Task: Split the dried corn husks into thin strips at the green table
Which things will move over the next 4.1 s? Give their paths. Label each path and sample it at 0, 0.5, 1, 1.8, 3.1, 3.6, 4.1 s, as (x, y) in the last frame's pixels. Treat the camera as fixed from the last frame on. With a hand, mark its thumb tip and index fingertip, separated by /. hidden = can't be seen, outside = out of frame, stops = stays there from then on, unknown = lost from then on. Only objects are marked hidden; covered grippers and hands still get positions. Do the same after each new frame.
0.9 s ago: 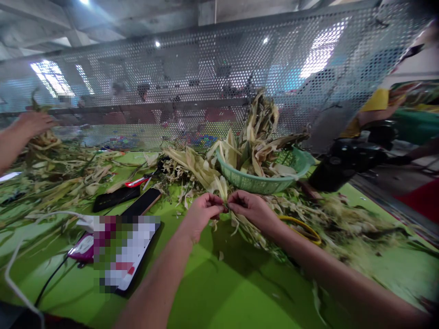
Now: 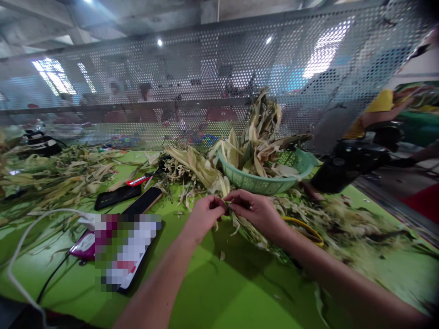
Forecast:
pale dried corn husk: (224, 196) (226, 199) (226, 198) (223, 199) (238, 191) (242, 187) (228, 187)
left hand: (228, 208)/(226, 208) (224, 208)/(223, 207) (215, 198)/(213, 197) (223, 200)/(218, 195) (220, 194)/(219, 196) (236, 206)/(235, 208) (231, 201)/(227, 201)
right hand: (231, 205)/(226, 201) (235, 201)/(234, 201) (238, 201)/(238, 201) (229, 203)/(231, 204) (233, 201)/(227, 202) (233, 200)/(227, 201) (231, 204)/(231, 204)

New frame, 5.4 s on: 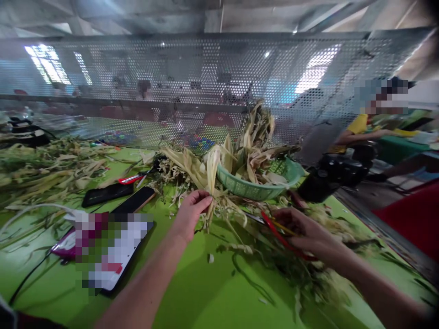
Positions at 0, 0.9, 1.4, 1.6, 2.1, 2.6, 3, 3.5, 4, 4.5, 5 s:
pale dried corn husk: (212, 181) (209, 180) (208, 181) (208, 181) (209, 178) (212, 179) (213, 179) (213, 180) (244, 190) (240, 191) (217, 180)
scissors with red and yellow handles: (276, 228) (287, 229) (381, 249) (364, 238) (263, 214) (251, 215) (246, 215) (281, 231) (283, 245) stops
left hand: (214, 198)/(212, 197) (212, 196)/(210, 197) (212, 197)/(209, 195) (212, 196)/(209, 196) (210, 195)/(209, 195) (212, 197)/(211, 196) (216, 199)/(214, 197) (216, 199)/(214, 200) (229, 217)/(230, 215) (226, 206)/(223, 211) (216, 197)/(214, 199)
right hand: (288, 236)/(274, 216) (287, 241)/(276, 211) (387, 258)/(357, 222) (355, 248)/(343, 207) (263, 222)/(263, 201) (252, 225)/(252, 202) (247, 224)/(247, 204) (294, 241)/(280, 224) (243, 193)/(237, 188) (237, 196)/(239, 199) (245, 195)/(247, 199)

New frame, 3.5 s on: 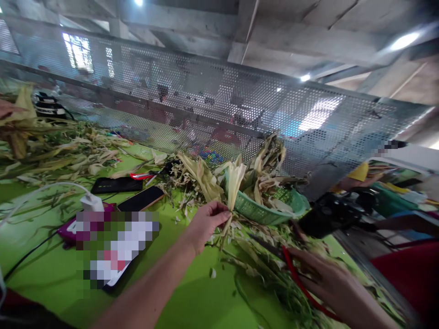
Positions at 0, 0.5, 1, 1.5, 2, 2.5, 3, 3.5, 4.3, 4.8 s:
pale dried corn husk: (233, 195) (261, 212) (256, 211) (235, 196) (254, 209) (254, 214) (237, 204) (239, 203) (253, 215) (252, 216)
scissors with red and yellow handles: (288, 260) (321, 284) stops
left hand: (235, 214)/(230, 214) (242, 235)/(242, 233) (241, 223)/(235, 227) (234, 212)/(228, 213) (243, 227)/(238, 227) (247, 232)/(243, 232) (237, 217)/(229, 218) (236, 215)/(227, 214) (243, 225)/(236, 228) (235, 221)/(233, 225)
right hand: (298, 272)/(285, 252) (263, 214)/(253, 208) (254, 215)/(253, 218) (262, 216)/(261, 221) (265, 215)/(264, 221) (266, 215)/(264, 215) (260, 227)/(259, 229) (246, 244)/(245, 247) (250, 220)/(251, 225) (246, 225)/(246, 225)

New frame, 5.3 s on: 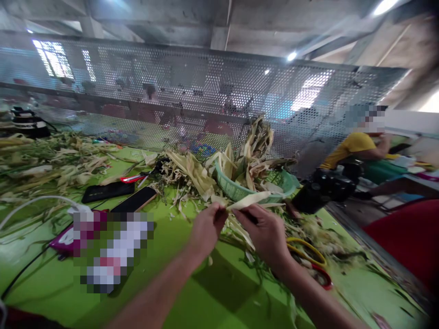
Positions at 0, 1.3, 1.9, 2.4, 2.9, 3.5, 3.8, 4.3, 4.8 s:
pale dried corn husk: (240, 204) (237, 207) (229, 210) (220, 201) (215, 201) (217, 202) (218, 204) (240, 213) (240, 208)
left hand: (228, 213)/(228, 218) (230, 209)/(227, 215) (229, 211)/(227, 215) (222, 204)/(227, 214) (216, 199)/(219, 203) (228, 212)/(228, 214) (232, 212)/(232, 213) (238, 218)/(232, 215) (237, 217)/(230, 215)
right hand: (236, 212)/(236, 215) (236, 211)/(233, 211) (232, 219)/(225, 218) (239, 210)/(230, 202) (232, 213)/(230, 210) (243, 208)/(238, 206) (241, 208)/(236, 206) (240, 210)/(238, 211) (244, 209)/(243, 206)

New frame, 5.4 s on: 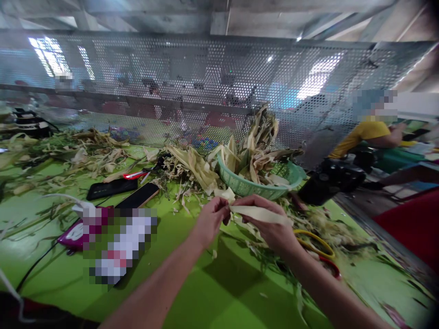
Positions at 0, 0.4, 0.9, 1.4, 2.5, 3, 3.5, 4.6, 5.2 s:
pale dried corn husk: (240, 209) (235, 207) (220, 199) (219, 200) (243, 237) (226, 247) (237, 261) (231, 250) (219, 250)
left hand: (234, 205)/(229, 210) (243, 210)/(236, 204) (224, 197)/(226, 209) (224, 196)/(226, 199) (254, 237)/(249, 235) (228, 237)/(231, 235) (253, 270)/(251, 271) (231, 250)/(231, 239) (231, 248)/(224, 237)
right hand: (239, 213)/(237, 208) (238, 212)/(230, 205) (244, 201)/(242, 196) (231, 209)/(232, 206) (233, 215)/(238, 226) (245, 263)/(242, 246) (249, 262)/(243, 254) (242, 263)/(243, 256) (231, 279)/(226, 279)

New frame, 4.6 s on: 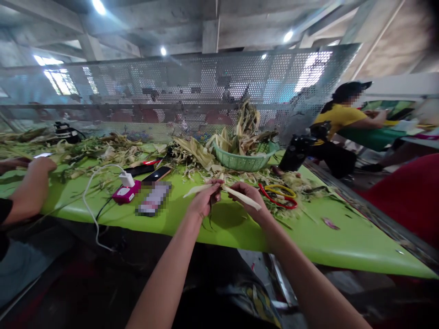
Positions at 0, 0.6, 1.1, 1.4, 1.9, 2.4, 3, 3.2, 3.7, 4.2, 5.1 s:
pale dried corn husk: (222, 187) (215, 187) (223, 201) (223, 191) (225, 192) (225, 186) (233, 184) (231, 184) stops
left hand: (221, 184)/(222, 182) (221, 184)/(218, 183) (228, 192)/(225, 192) (222, 187)/(222, 183) (223, 187)/(220, 185) (225, 187)/(220, 181) (230, 193)/(232, 186) (228, 189)/(227, 185) (224, 187)/(222, 182) stops
right hand: (229, 193)/(230, 193) (222, 199)/(219, 200) (220, 201)/(213, 197) (231, 190)/(230, 188) (230, 193)/(225, 192) (226, 195)/(222, 193) (233, 188)/(234, 189) (232, 188)/(231, 187) (233, 186)/(232, 187) (233, 186)/(230, 192) (236, 187)/(235, 185)

